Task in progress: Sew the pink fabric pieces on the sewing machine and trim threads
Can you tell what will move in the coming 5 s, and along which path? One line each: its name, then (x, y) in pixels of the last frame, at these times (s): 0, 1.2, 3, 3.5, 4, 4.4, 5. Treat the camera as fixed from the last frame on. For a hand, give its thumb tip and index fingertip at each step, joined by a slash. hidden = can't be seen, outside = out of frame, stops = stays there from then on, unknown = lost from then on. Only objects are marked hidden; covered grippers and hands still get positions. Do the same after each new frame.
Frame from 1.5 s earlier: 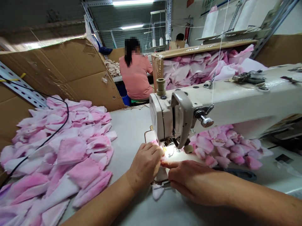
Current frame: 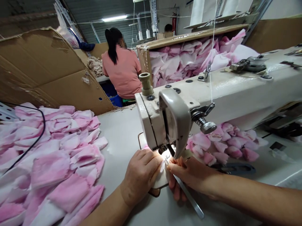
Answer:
small pink and white fabric piece: (159, 162) (163, 159) (147, 151) (147, 150) (147, 149) (148, 149) (149, 149)
metal tweezers: hidden (185, 187) hidden hidden (171, 157) (174, 158) (174, 162)
left hand: (162, 163)/(164, 164) (162, 166)/(164, 169) (157, 169)/(165, 167) unknown

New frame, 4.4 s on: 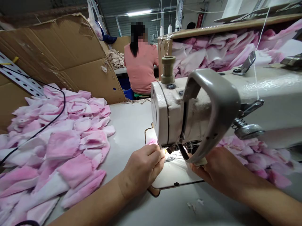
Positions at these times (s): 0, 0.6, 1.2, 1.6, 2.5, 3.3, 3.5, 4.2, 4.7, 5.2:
small pink and white fabric piece: (153, 144) (155, 144) (154, 145) (153, 147) (152, 144) (159, 152) (156, 147) (154, 147) stops
metal tweezers: (179, 159) (179, 163) (182, 158) (180, 160) (181, 156) (172, 167) (175, 169) (177, 169) (178, 161) (180, 158)
left hand: (162, 157)/(165, 162) (164, 156)/(165, 161) (166, 162)/(169, 161) (166, 165)/(170, 160) (165, 165)/(170, 160) (160, 160)/(157, 165) (163, 164)/(162, 168) (166, 165)/(170, 167) (165, 163)/(165, 166) (165, 166)/(167, 168)
right hand: (194, 160)/(196, 167) (191, 164)/(192, 171) (196, 160)/(195, 166) (195, 163)/(195, 170) (190, 157)/(193, 165) (185, 166)/(188, 178) (189, 167)/(193, 181) (192, 168)/(196, 182) (188, 161)/(187, 168) (190, 159)/(193, 166)

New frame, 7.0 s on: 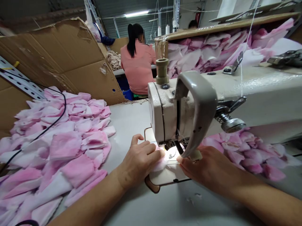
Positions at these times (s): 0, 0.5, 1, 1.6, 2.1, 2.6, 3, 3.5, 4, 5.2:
small pink and white fabric piece: (159, 161) (159, 158) (159, 155) (156, 152) (165, 156) (162, 152) (163, 158) (164, 159) stops
metal tweezers: (175, 162) (177, 173) (180, 162) (176, 159) (178, 160) (180, 161) (176, 164) (176, 165) stops
left hand: (159, 153)/(163, 156) (158, 153)/(159, 156) (155, 166)/(166, 162) (154, 158)/(160, 160) (163, 161)/(164, 167) (164, 167)/(167, 173) (155, 156)/(164, 156) (160, 154)/(164, 154) (161, 158)/(164, 161) (164, 161)/(164, 162)
right hand: (186, 161)/(187, 169) (188, 166)/(192, 175) (189, 156)/(194, 163) (185, 157)/(191, 166) (174, 157)/(177, 163) (190, 157)/(193, 164) (186, 161)/(193, 173) (187, 161)/(193, 171) (187, 162)/(192, 172) (186, 164)/(192, 174)

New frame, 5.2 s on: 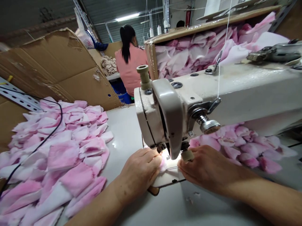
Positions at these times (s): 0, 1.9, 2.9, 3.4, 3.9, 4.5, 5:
small pink and white fabric piece: (162, 163) (152, 149) (158, 155) (155, 153) (154, 152) (155, 153) (151, 149)
metal tweezers: (175, 168) hidden (178, 162) (178, 162) (176, 163) (175, 163) (174, 155)
left hand: (161, 163)/(162, 164) (161, 163)/(169, 159) (160, 163)/(163, 161) (163, 169)/(169, 164) (159, 160)/(162, 161) (162, 162)/(167, 160) (162, 166)/(166, 161)

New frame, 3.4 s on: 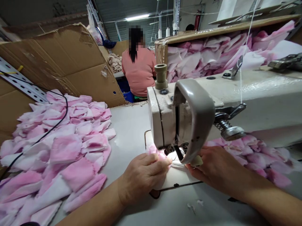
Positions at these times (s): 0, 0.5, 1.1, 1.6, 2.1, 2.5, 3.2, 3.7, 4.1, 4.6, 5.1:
small pink and white fabric piece: (158, 154) (157, 153) (158, 154) (154, 150) (154, 149) (154, 149) (154, 149) (153, 146) (153, 146) (153, 147) (152, 143)
metal tweezers: (181, 166) (179, 166) (178, 166) (178, 158) hidden hidden hidden hidden (179, 161) (176, 161) (174, 159)
left hand: (166, 171)/(173, 166) (162, 162)/(165, 162) (165, 164)/(170, 163) (164, 168)/(168, 163) (165, 168)/(170, 164) (164, 167)/(169, 164) (161, 165)/(168, 163) (162, 163)/(168, 162) (159, 162)/(165, 161) (164, 168)/(168, 161) (165, 162)/(165, 162)
right hand: (190, 162)/(195, 171) (189, 162)/(191, 171) (188, 164)/(194, 178) (190, 156)/(193, 165) (189, 154)/(190, 162) (192, 157)/(196, 165) (190, 157)/(189, 164) (192, 155)/(191, 163) (191, 162)/(193, 169) (186, 161)/(182, 164) (182, 162)/(187, 172)

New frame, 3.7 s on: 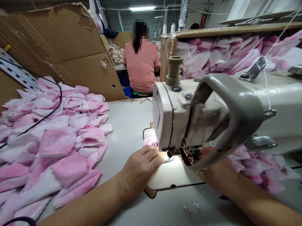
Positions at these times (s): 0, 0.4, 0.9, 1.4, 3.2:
metal tweezers: hidden (177, 161) (175, 161) (173, 159) (172, 167)
right hand: (191, 156)/(189, 164) (189, 163)/(191, 170) (185, 162)/(180, 165) (180, 163)/(185, 173) (183, 168)/(186, 178)

